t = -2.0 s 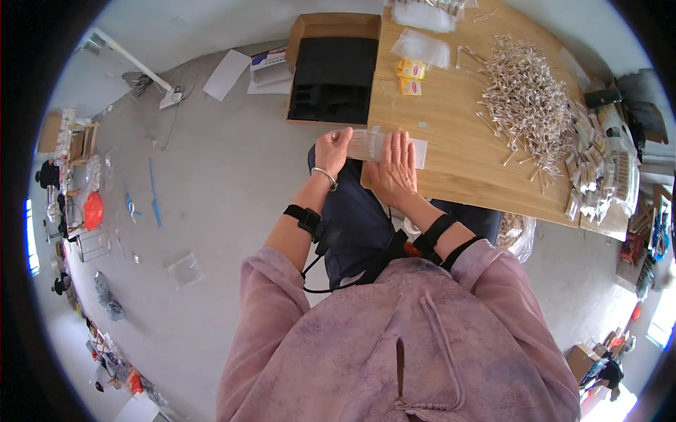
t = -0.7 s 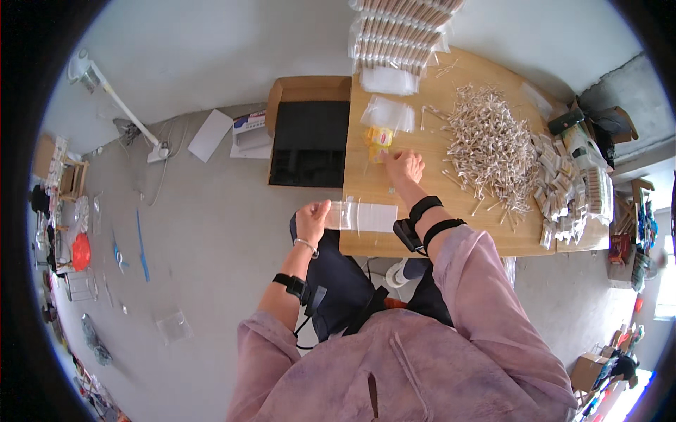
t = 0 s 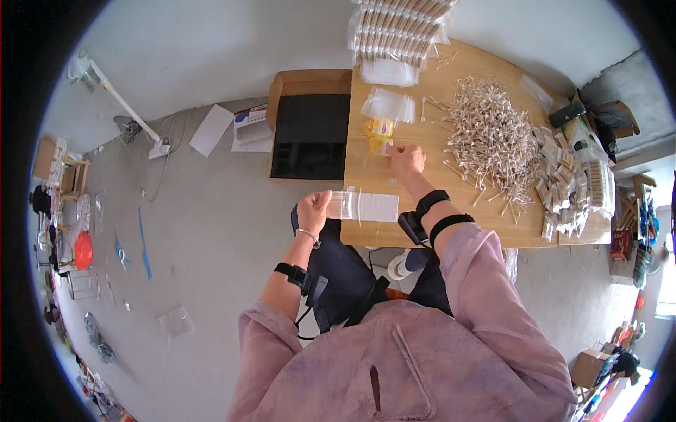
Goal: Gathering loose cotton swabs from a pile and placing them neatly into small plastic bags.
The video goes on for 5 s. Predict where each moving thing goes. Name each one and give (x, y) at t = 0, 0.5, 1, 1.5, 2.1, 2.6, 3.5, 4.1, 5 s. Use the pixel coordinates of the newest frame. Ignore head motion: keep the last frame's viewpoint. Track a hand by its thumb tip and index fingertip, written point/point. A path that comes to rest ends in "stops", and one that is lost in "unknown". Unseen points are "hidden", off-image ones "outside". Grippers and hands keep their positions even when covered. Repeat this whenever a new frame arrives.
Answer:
small yellow label: (384, 148) (392, 150) (392, 148) (381, 164) (359, 203) (346, 209) hidden hidden (332, 202)
left hand: (331, 191)/(326, 203) (331, 192)/(327, 201) (332, 191)/(329, 201) (333, 190)/(328, 202) (334, 189)/(333, 195) (335, 189)/(335, 195) (333, 183)/(325, 174) (430, 134)/(431, 103) (444, 168)/(443, 158)
right hand: (386, 148)/(396, 154) (395, 151)/(401, 154) (398, 149)/(402, 153) (390, 160)/(392, 164) (360, 197)/(367, 196) (347, 197)/(352, 199) (445, 201)/(461, 184) (446, 210)/(456, 191) (447, 208)/(457, 189)

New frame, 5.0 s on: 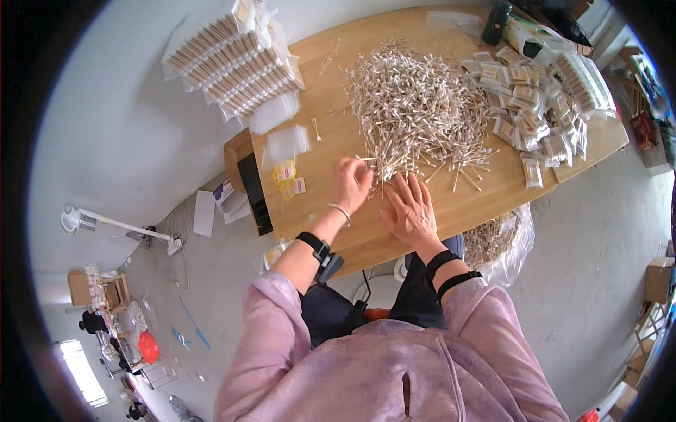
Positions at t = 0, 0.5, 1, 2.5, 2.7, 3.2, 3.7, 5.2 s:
small bunch of cotton swabs: hidden hidden hidden (347, 170) (339, 175) (341, 177) (358, 205) (348, 230)
wooden cotton swab: (316, 129) (343, 124) (357, 182) hidden hidden hidden hidden hidden
left hand: (368, 170)/(362, 161) (336, 139)/(339, 132) (355, 195)/(358, 187) (362, 233)/(351, 208) (359, 235)/(349, 211) (363, 232)/(359, 218) (362, 232)/(350, 211) (339, 236)/(331, 230)
right hand: (388, 212)/(389, 186) (385, 213)/(387, 187) (386, 212)/(388, 186) (358, 194)/(353, 182) (380, 195)/(374, 188) (348, 179)/(340, 169) (384, 207)/(377, 190) (392, 199)/(395, 193)

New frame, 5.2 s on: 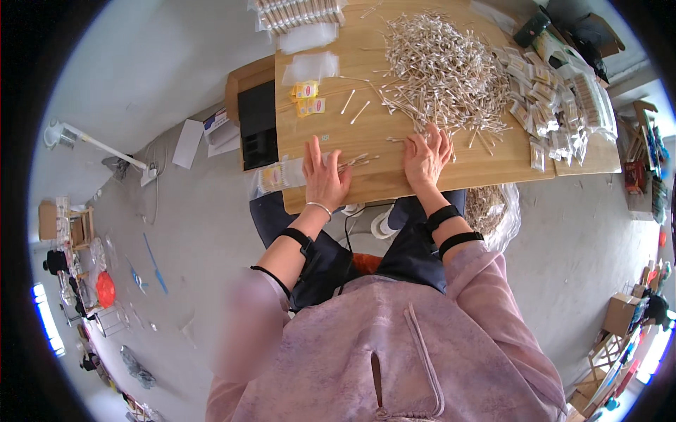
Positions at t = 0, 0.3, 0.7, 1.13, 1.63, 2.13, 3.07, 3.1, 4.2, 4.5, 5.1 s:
small bunch of cotton swabs: (359, 160) (360, 158) (351, 152) (351, 156) (366, 138) (370, 161) (352, 164) (353, 163) (347, 163) (340, 160) (350, 166)
left hand: (346, 166)/(341, 157) (348, 171)/(351, 159) (350, 175)/(360, 167) (348, 167)/(344, 146) (372, 156)/(359, 120) (364, 178)/(350, 143) (359, 175)/(343, 142) (360, 176)/(345, 142) (339, 166)/(328, 141) (328, 164)/(321, 141) (346, 159)/(335, 139)
right hand: (407, 143)/(410, 138) (389, 140)/(391, 133) (358, 110)/(350, 100) (365, 146)/(363, 137) (390, 157)/(392, 141) (394, 155)/(396, 136) (365, 139)/(367, 121) (370, 140)/(372, 121) (355, 181)/(355, 152) (348, 175)/(343, 146) (370, 155)/(373, 129)

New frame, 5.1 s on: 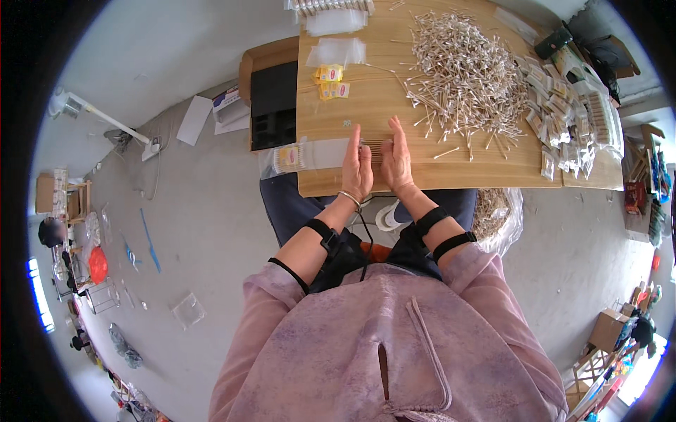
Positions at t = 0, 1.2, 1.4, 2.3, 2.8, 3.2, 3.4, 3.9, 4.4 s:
wooden cotton swab: hidden hidden hidden hidden hidden (381, 146) (380, 125) stops
left hand: (366, 145)/(355, 125) (355, 134)/(352, 123) (365, 137)/(357, 119) (398, 183)/(384, 138) (393, 176)/(372, 133) (369, 155)/(346, 126) (362, 153)/(345, 127) (356, 152)/(345, 130) (357, 153)/(346, 129)
right hand: (388, 144)/(394, 119) (396, 140)/(404, 116) (392, 139)/(397, 116) (411, 147)/(411, 130) (412, 148)/(409, 136) (408, 137)/(406, 123) (395, 148)/(388, 134) (387, 139)/(384, 138) (390, 130)/(385, 125)

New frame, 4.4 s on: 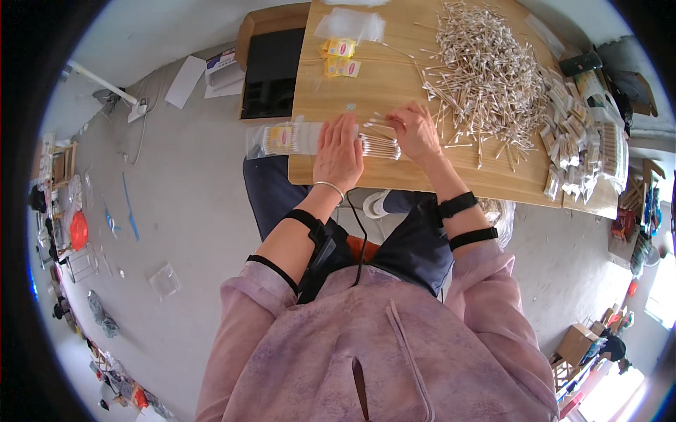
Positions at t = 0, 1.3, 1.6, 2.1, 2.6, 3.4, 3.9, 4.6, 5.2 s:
wooden cotton swab: (380, 124) (409, 137) (409, 137) (409, 137) (409, 137) hidden hidden hidden hidden
wooden cotton swab: hidden (428, 101) (447, 143) hidden hidden hidden hidden hidden hidden
wooden cotton swab: hidden hidden hidden hidden hidden hidden hidden (378, 126) (396, 121)
right hand: (397, 120)/(392, 114) (430, 102)/(428, 100) (448, 133)/(443, 132) (492, 189)/(495, 182) (398, 152)/(399, 145) (395, 143)/(400, 137) (384, 142)/(385, 138) (383, 134)/(384, 130) (398, 111)/(397, 108)

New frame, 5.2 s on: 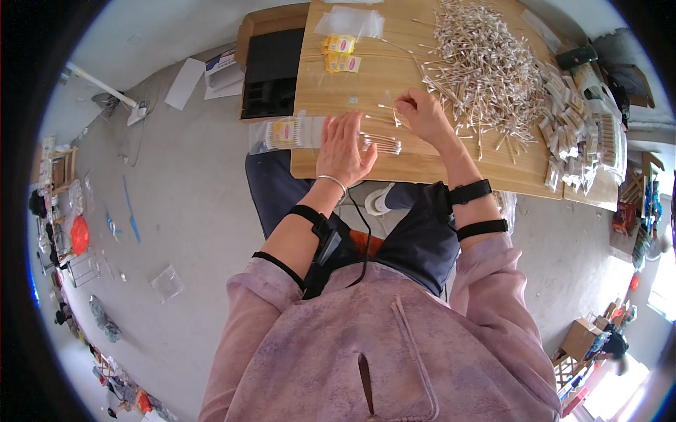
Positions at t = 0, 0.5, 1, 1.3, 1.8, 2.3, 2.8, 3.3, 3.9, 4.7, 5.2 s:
wooden cotton swab: (396, 115) (391, 112) (397, 121) (406, 127) (406, 127) (406, 127) (406, 127) (405, 121) (389, 120) hidden hidden
wooden cotton swab: hidden hidden hidden (375, 124) (365, 100) (380, 129) hidden hidden hidden hidden hidden
left hand: (371, 145)/(359, 112) (371, 144)/(358, 113) (364, 135)/(360, 115) (363, 124)/(364, 121) (358, 113)/(356, 113) (371, 142)/(367, 133) (359, 140)/(356, 110) (365, 136)/(361, 122) (369, 136)/(367, 130) (363, 131)/(361, 128) (354, 131)/(355, 114)
right hand: (398, 105)/(397, 102) (394, 112)/(389, 105) (410, 125)/(412, 121) (411, 137)/(414, 134) (414, 134)/(416, 132) (397, 132)/(405, 126) (498, 180)/(504, 177) (403, 129)/(409, 135) (381, 121)/(381, 121) (514, 208)/(516, 212) (444, 141)/(446, 131)

